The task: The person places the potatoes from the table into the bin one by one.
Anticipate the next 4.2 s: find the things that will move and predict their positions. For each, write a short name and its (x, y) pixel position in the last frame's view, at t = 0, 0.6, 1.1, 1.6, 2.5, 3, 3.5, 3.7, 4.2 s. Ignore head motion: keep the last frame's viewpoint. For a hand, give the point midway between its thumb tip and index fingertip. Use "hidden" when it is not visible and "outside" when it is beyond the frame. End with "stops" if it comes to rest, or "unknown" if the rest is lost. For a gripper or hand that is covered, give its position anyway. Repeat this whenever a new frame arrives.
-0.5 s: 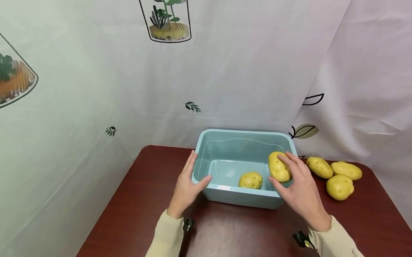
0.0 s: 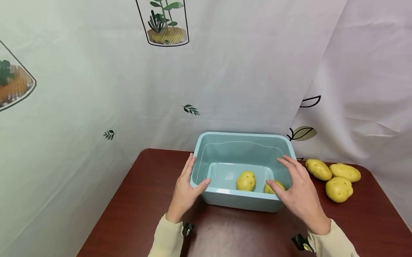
round yellow potato: (339, 189) (339, 189) (339, 189) (339, 189) (339, 189) (339, 189) (339, 189) (339, 189) (333, 183)
right hand: (272, 173) (274, 173) (283, 169) (302, 167) (322, 173) (329, 177) (333, 179) stops

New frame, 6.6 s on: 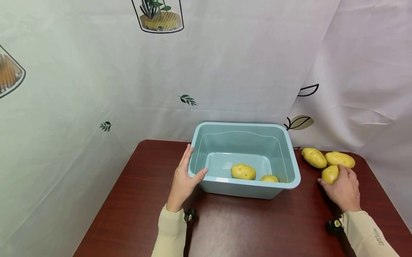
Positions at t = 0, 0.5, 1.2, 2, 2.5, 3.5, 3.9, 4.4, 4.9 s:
round yellow potato: (332, 175) (332, 174) (331, 173) (328, 171) (329, 168) (328, 166) (327, 164) (325, 162) (322, 160)
right hand: (332, 173) (332, 172) (331, 171) (329, 168) (327, 165) (326, 163) (326, 161) (323, 159) (319, 158)

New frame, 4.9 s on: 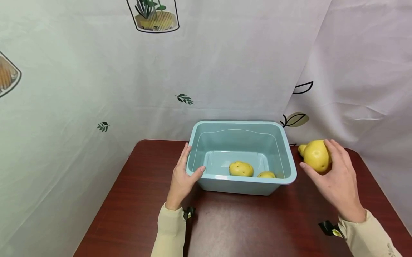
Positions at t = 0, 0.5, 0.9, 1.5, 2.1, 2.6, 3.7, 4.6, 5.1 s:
round yellow potato: (317, 156) (313, 155) (312, 153) (306, 153) (297, 152) (290, 153) (275, 154) (271, 156) (258, 162)
right hand: (315, 154) (310, 153) (308, 153) (302, 152) (293, 151) (286, 152) (270, 154) stops

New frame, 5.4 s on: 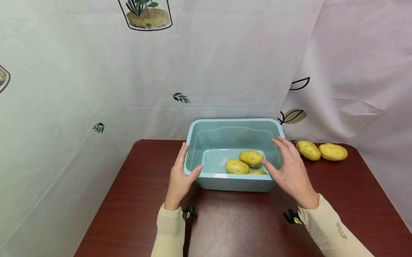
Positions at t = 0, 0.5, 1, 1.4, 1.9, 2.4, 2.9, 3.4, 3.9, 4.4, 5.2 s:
right hand: (267, 152) (278, 148) (284, 147) (289, 146) (294, 145) (299, 145) (303, 146) (305, 146) stops

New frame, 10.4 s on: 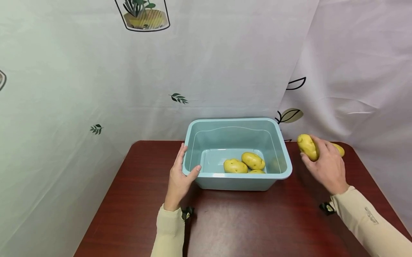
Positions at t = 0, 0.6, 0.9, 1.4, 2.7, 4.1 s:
oblong yellow potato: (308, 147) (306, 146) (304, 146) (300, 144) (284, 142) (266, 148)
right hand: (308, 146) (305, 145) (304, 145) (300, 142) (281, 141) (263, 149)

